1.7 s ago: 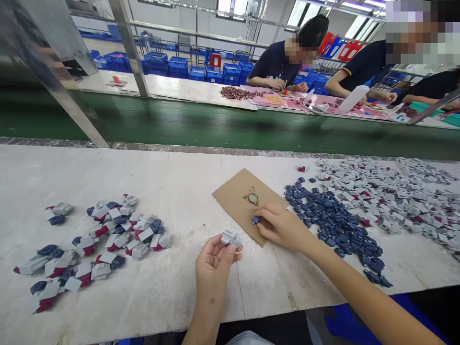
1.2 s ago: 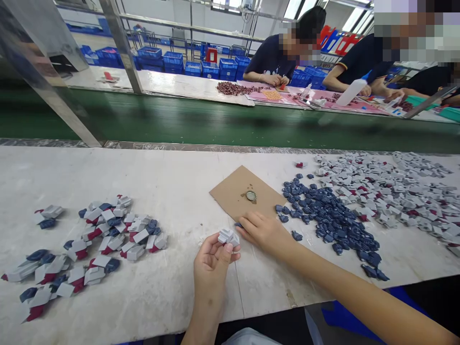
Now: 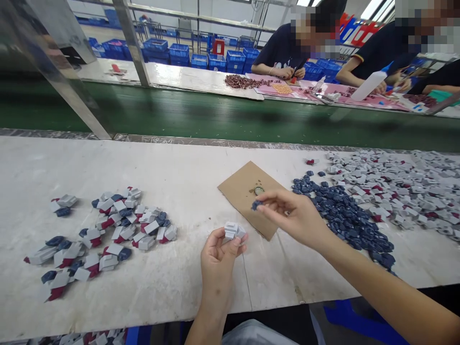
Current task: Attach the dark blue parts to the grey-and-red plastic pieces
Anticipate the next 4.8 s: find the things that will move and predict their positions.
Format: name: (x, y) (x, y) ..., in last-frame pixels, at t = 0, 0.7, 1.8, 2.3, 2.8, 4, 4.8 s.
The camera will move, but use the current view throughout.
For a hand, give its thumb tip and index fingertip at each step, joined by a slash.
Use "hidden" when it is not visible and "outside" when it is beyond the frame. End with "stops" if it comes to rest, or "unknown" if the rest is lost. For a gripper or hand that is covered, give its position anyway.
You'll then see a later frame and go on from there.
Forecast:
dark blue plastic part: (257, 204) (246, 230) hidden hidden hidden hidden hidden
grey-and-red plastic piece: hidden hidden hidden (412, 219) (349, 262) (265, 237) (241, 242)
dark blue plastic part: (305, 232) (305, 232) (305, 232) (305, 232) (305, 232) (304, 232) (262, 186)
right hand: (260, 205)/(256, 202) (250, 231)/(245, 230) (417, 214)/(421, 210) (395, 214)/(400, 212) (340, 266)/(352, 261) (311, 241)/(304, 230) (273, 188)/(264, 187)

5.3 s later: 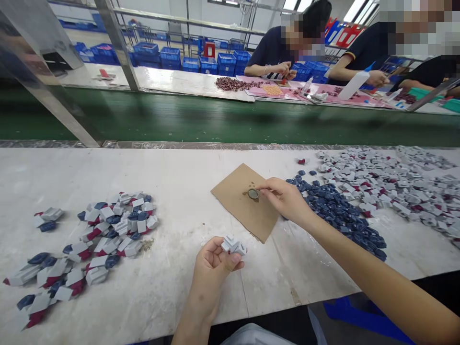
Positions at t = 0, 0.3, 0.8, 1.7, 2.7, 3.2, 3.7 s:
grey-and-red plastic piece: (234, 246) (231, 246) (226, 249) (240, 254) hidden hidden hidden
dark blue plastic part: (257, 189) (253, 192) (260, 221) (249, 243) hidden hidden hidden
right hand: (263, 190)/(256, 189) (260, 193)/(252, 192) (266, 221)/(257, 214) (260, 245)/(251, 245) (399, 196)/(435, 195) (399, 207)/(419, 199) (310, 251)/(313, 253)

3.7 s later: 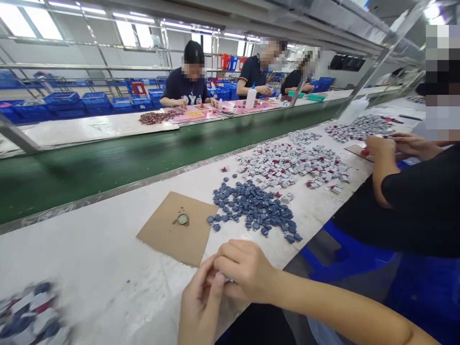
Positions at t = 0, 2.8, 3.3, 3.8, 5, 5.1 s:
grey-and-red plastic piece: (226, 279) hidden hidden (146, 289) (142, 292) (143, 293)
dark blue plastic part: hidden hidden (216, 203) (209, 210) (183, 220) (181, 220)
right hand: (217, 266)/(223, 265) (232, 199)/(226, 196) (219, 207)/(209, 205) (207, 219)/(202, 215) (186, 221)/(181, 219) (185, 220)/(179, 220)

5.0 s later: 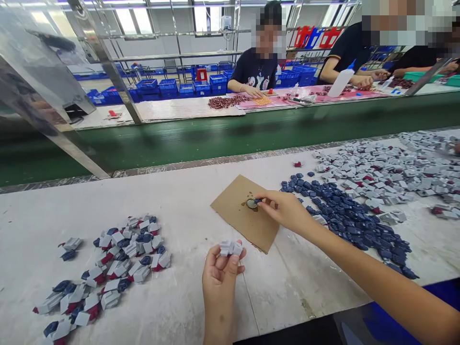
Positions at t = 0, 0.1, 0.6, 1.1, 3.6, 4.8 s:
grey-and-red plastic piece: (231, 249) (231, 251) (235, 256) (241, 260) hidden hidden
dark blue plastic part: (258, 201) (254, 200) (250, 239) (248, 247) hidden hidden
grey-and-red plastic piece: (319, 220) (319, 220) (319, 220) (319, 220) hidden (298, 237)
left hand: (236, 250)/(227, 246) (237, 252)/(231, 250) (246, 257)/(236, 250) (247, 262)/(239, 253) (150, 253)/(129, 232) (286, 231)/(283, 225)
right hand: (262, 203)/(255, 199) (259, 201)/(251, 200) (257, 243)/(247, 240) (257, 250)/(244, 249) unknown

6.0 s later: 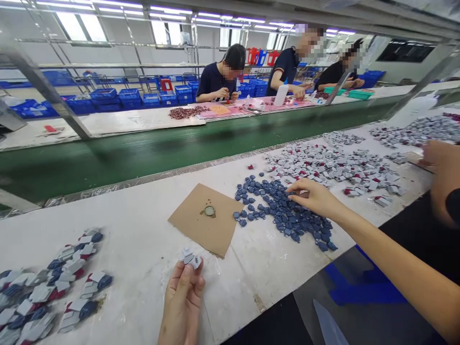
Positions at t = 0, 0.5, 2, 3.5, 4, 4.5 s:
grey-and-red plastic piece: (191, 259) (187, 264) (177, 276) (169, 279) hidden hidden
dark blue plastic part: (290, 195) (223, 212) (185, 259) (180, 275) hidden hidden
grey-and-red plastic piece: hidden hidden hidden hidden (361, 216) (300, 214)
left hand: (196, 264)/(188, 260) (190, 267)/(187, 263) (188, 273)/(180, 268) (151, 270)/(170, 264) unknown
right hand: (289, 196)/(286, 196) (223, 212)/(220, 214) (189, 260)/(185, 259) (270, 219)/(263, 211) (345, 208)/(345, 203) (302, 219)/(292, 204)

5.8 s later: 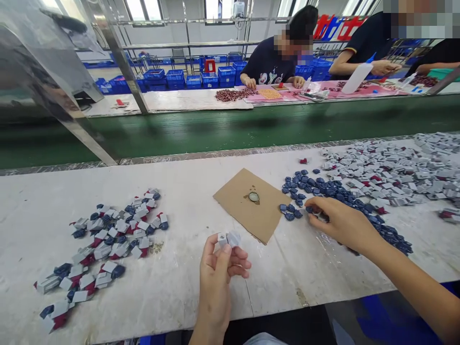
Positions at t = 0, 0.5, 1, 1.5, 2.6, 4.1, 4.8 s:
grey-and-red plastic piece: (229, 241) (225, 238) (222, 240) (222, 239) (232, 257) (277, 268) (272, 248)
dark blue plastic part: (310, 209) (272, 204) (263, 204) (262, 195) (244, 243) hidden (281, 265)
left hand: (231, 242)/(227, 238) (226, 241)/(219, 245) (227, 242)/(222, 235) (228, 240)/(222, 235) (248, 257)/(229, 253) (280, 268)/(272, 258) (274, 245)/(278, 247)
right hand: (311, 215)/(307, 209) (270, 208)/(269, 205) (256, 204)/(262, 204) (263, 198)/(258, 195) (249, 245)/(240, 240) (254, 208)/(257, 253) (278, 212)/(253, 226)

